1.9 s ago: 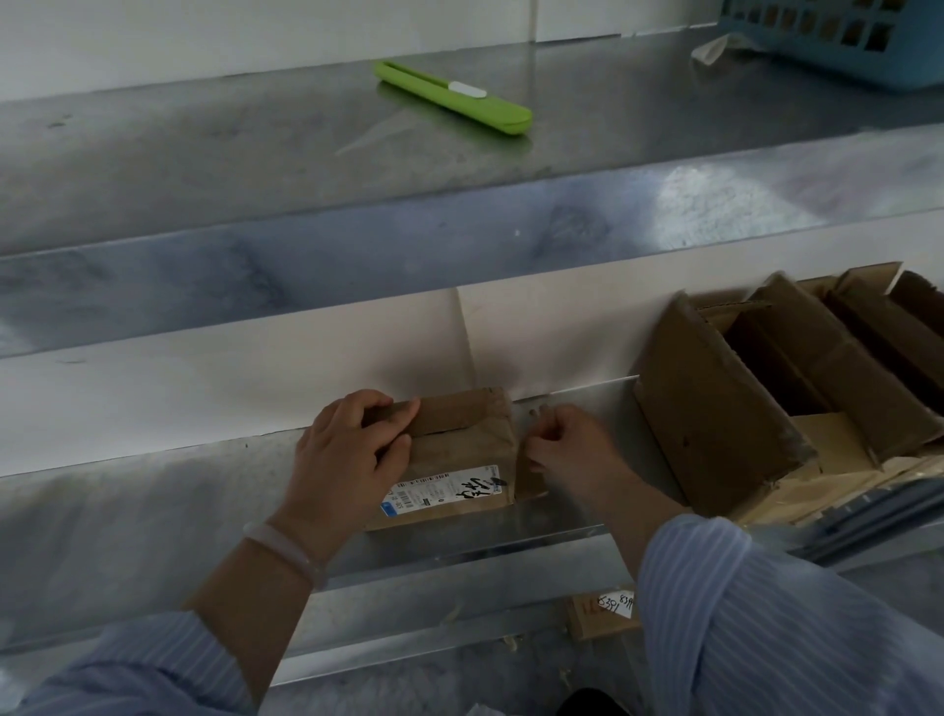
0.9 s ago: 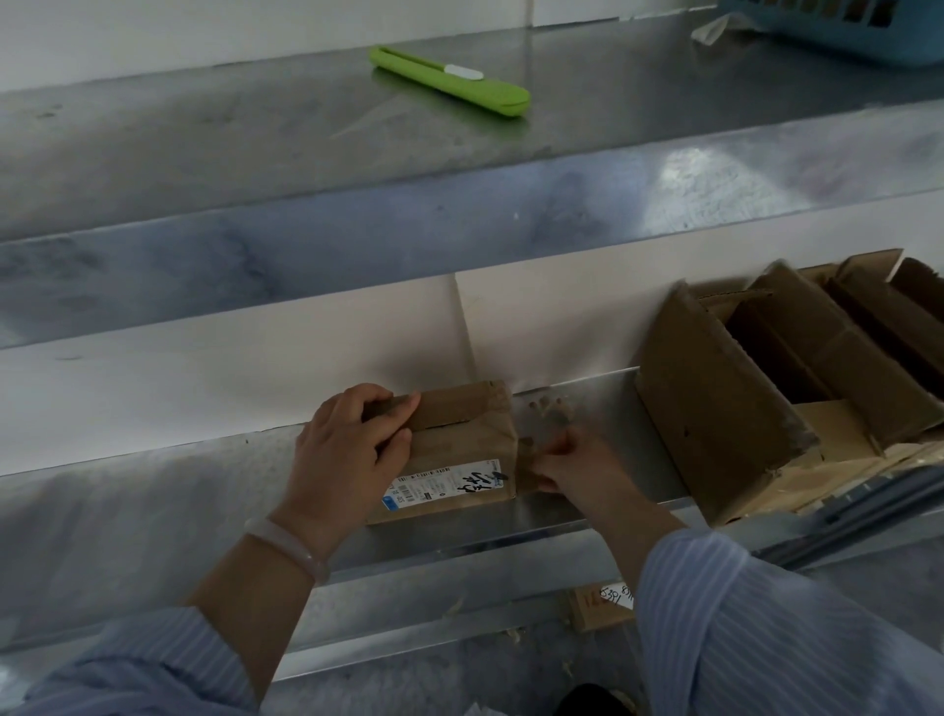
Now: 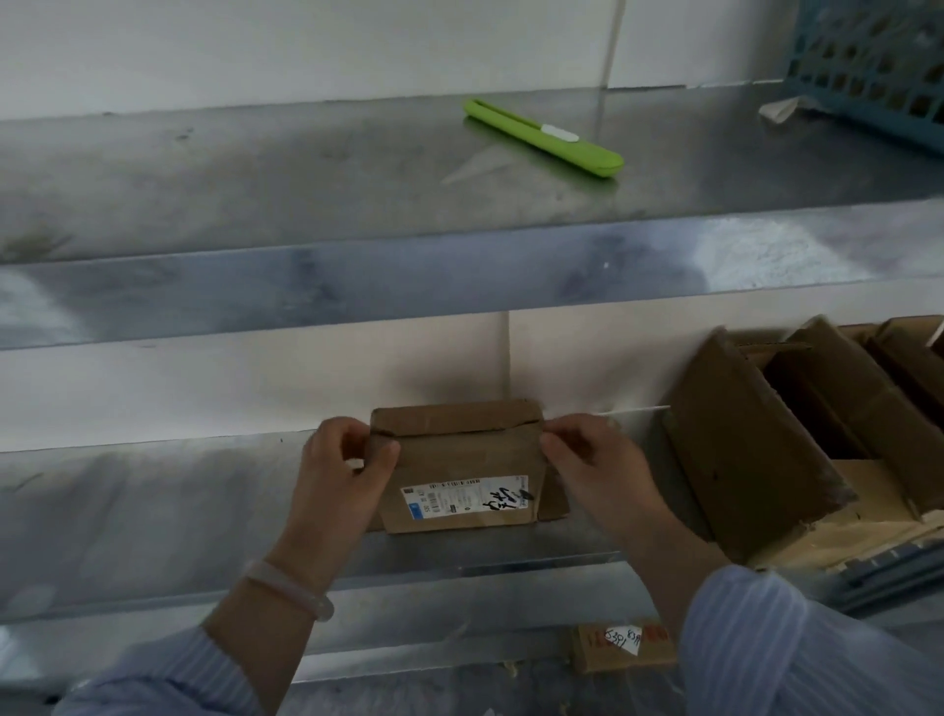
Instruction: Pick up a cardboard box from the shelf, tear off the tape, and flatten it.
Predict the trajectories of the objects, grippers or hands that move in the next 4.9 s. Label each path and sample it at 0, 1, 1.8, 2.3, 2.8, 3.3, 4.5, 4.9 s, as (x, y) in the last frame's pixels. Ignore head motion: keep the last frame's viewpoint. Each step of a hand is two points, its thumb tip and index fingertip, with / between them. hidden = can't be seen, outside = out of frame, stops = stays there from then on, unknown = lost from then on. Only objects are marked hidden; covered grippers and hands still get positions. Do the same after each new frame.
small brown cardboard box with blue-and-white label: (459, 466) (456, 463) (469, 509) (482, 541) (461, 504) (468, 509) outside outside
left hand: (393, 442)/(376, 434) (427, 474)/(405, 404) (372, 565)/(414, 494) (455, 561)/(449, 505) (464, 532)/(437, 466) (406, 526)/(369, 498) outside outside
right hand: (541, 435)/(539, 433) (497, 469)/(507, 416) (580, 523)/(560, 460) (548, 572)/(560, 512) (494, 519)/(513, 454) (538, 504)/(567, 475) outside outside

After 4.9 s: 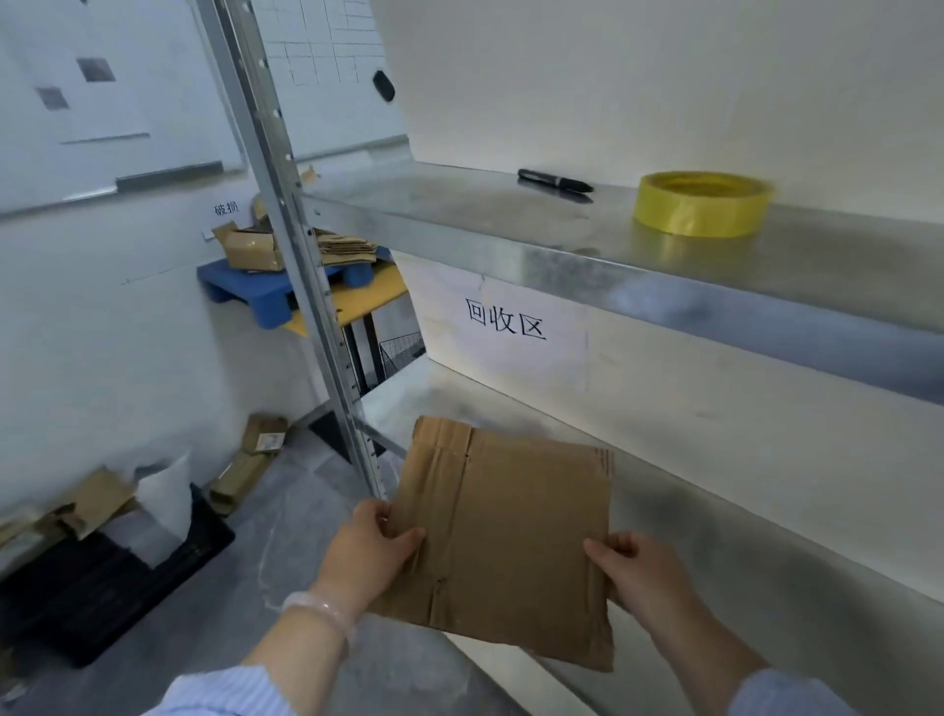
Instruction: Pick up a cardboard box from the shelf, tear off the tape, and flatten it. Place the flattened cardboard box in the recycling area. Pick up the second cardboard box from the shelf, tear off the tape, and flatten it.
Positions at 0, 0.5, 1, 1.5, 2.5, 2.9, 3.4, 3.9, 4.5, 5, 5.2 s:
small brown cardboard box with blue-and-white label: (501, 537) (465, 449) (460, 435) (470, 396) stops
left hand: (422, 524)/(395, 508) (402, 410)/(389, 404) (419, 399)/(421, 370) (606, 508)/(639, 473) unknown
right hand: (580, 546)/(589, 566) (508, 439)/(513, 457) (484, 429)/(510, 437) (654, 567)/(733, 552) unknown

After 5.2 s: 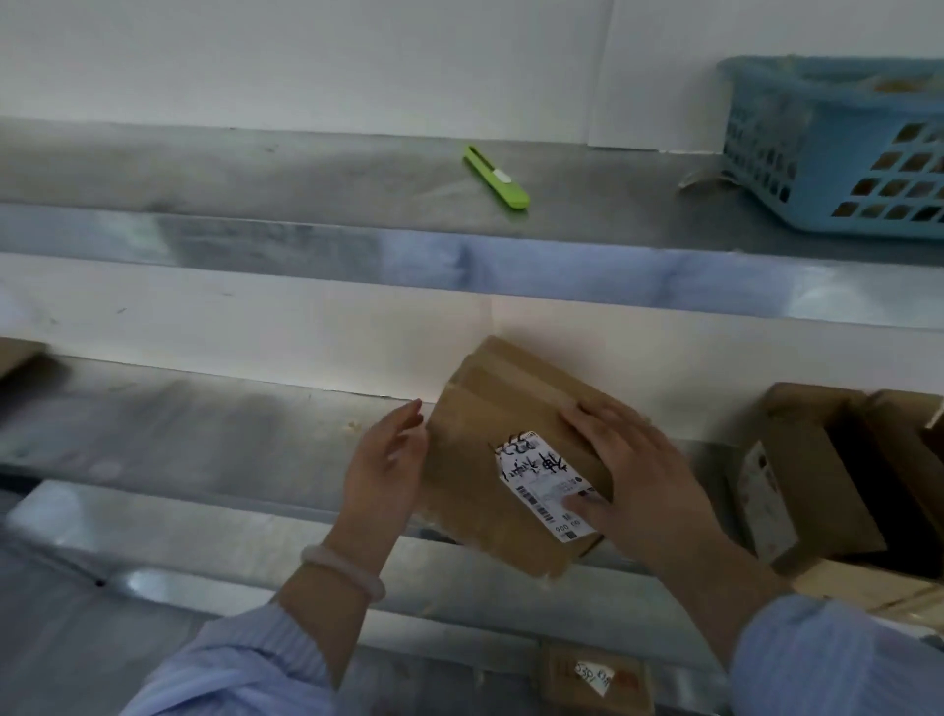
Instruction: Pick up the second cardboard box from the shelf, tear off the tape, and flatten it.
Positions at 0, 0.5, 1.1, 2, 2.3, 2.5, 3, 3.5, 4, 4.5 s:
larger brown cardboard box with handwritten white label: (519, 455) (511, 464) (511, 460) (511, 465) (510, 466) stops
left hand: (421, 428)/(429, 408) (432, 457)/(418, 451) (424, 458)/(417, 459) (433, 471)/(429, 472) (421, 463)/(412, 465) (421, 446)/(425, 437) (413, 440)/(425, 436) (409, 445)/(419, 454) (421, 444)/(427, 440) (418, 448)/(430, 452)
right hand: (563, 501)/(566, 402) (539, 495)/(537, 419) (513, 463)/(510, 407) (512, 480)/(509, 423) (513, 484)/(510, 426) (514, 484)/(510, 426) (518, 481)/(514, 425) (521, 483)/(517, 428) stops

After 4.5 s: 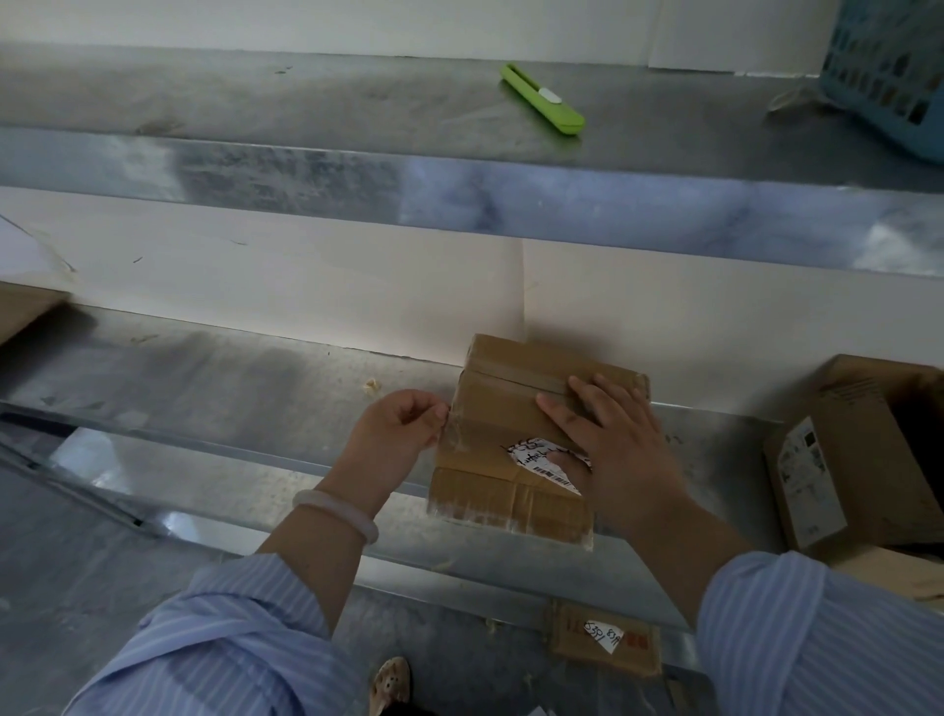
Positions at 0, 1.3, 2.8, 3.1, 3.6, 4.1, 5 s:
larger brown cardboard box with handwritten white label: (535, 440) (535, 437) (538, 436) (543, 426) stops
left hand: (440, 411)/(452, 416) (446, 412)/(447, 424) (471, 397)/(447, 348) (458, 390)/(456, 391) (459, 333)/(474, 320) (470, 372)/(476, 345) (466, 364)/(483, 353)
right hand: (551, 455)/(547, 396) (554, 441)/(549, 386) (557, 452)/(554, 398) (511, 437)/(513, 367) (517, 431)/(514, 378) (515, 441)/(512, 383) (517, 447)/(511, 387)

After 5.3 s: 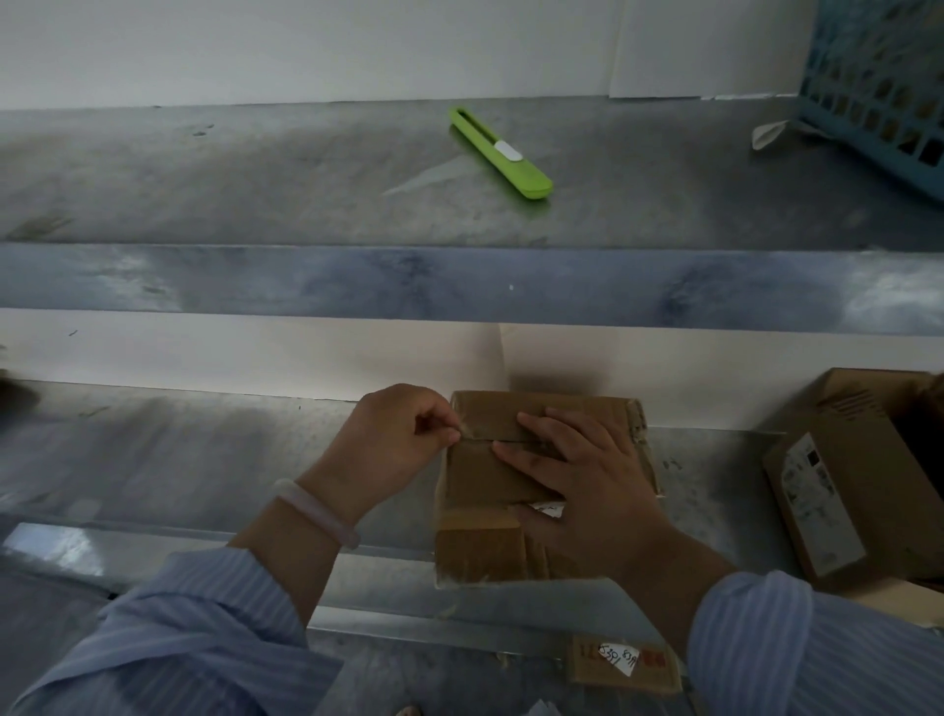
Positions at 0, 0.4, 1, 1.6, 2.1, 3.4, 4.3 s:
left hand: (456, 429)/(461, 429) (434, 399)/(439, 398) (440, 397)/(437, 403) (438, 407)/(430, 402) (430, 411)/(432, 411) (541, 443)/(538, 396) (575, 450)/(543, 382)
right hand: (514, 508)/(500, 443) (510, 517)/(496, 452) (510, 524)/(494, 459) (506, 529)/(490, 466) (505, 530)/(489, 470) (536, 506)/(544, 457) (647, 493)/(648, 491)

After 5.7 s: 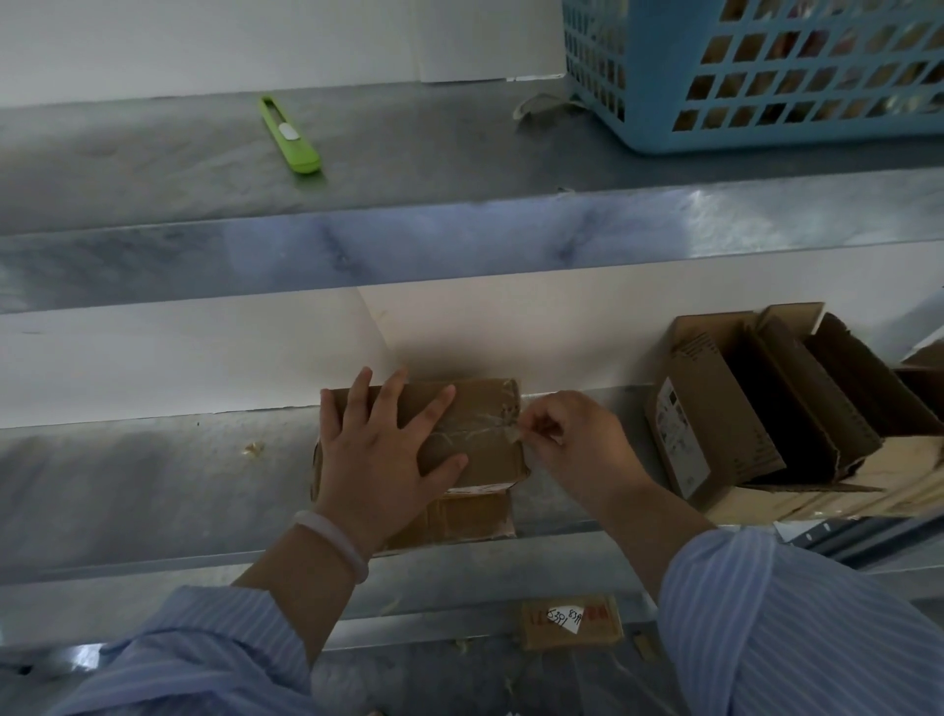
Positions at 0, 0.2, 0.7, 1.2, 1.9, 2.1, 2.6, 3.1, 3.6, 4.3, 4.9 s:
left hand: (464, 451)/(444, 393) (462, 462)/(444, 400) (462, 459)/(442, 398) (473, 448)/(446, 388) (469, 450)/(445, 396) (470, 452)/(445, 396) (470, 454)/(448, 395) (469, 450)/(449, 393) (465, 459)/(445, 400) (466, 451)/(444, 395) (468, 443)/(460, 416)
right hand: (523, 432)/(519, 426) (545, 377)/(546, 378) (529, 389)/(531, 370) (527, 415)/(526, 412) (505, 400)/(505, 363) (510, 384)/(508, 380) (526, 370)/(525, 365) (516, 377)/(505, 383) (526, 381)/(525, 389) (558, 422)/(555, 409) (517, 427)/(500, 416)

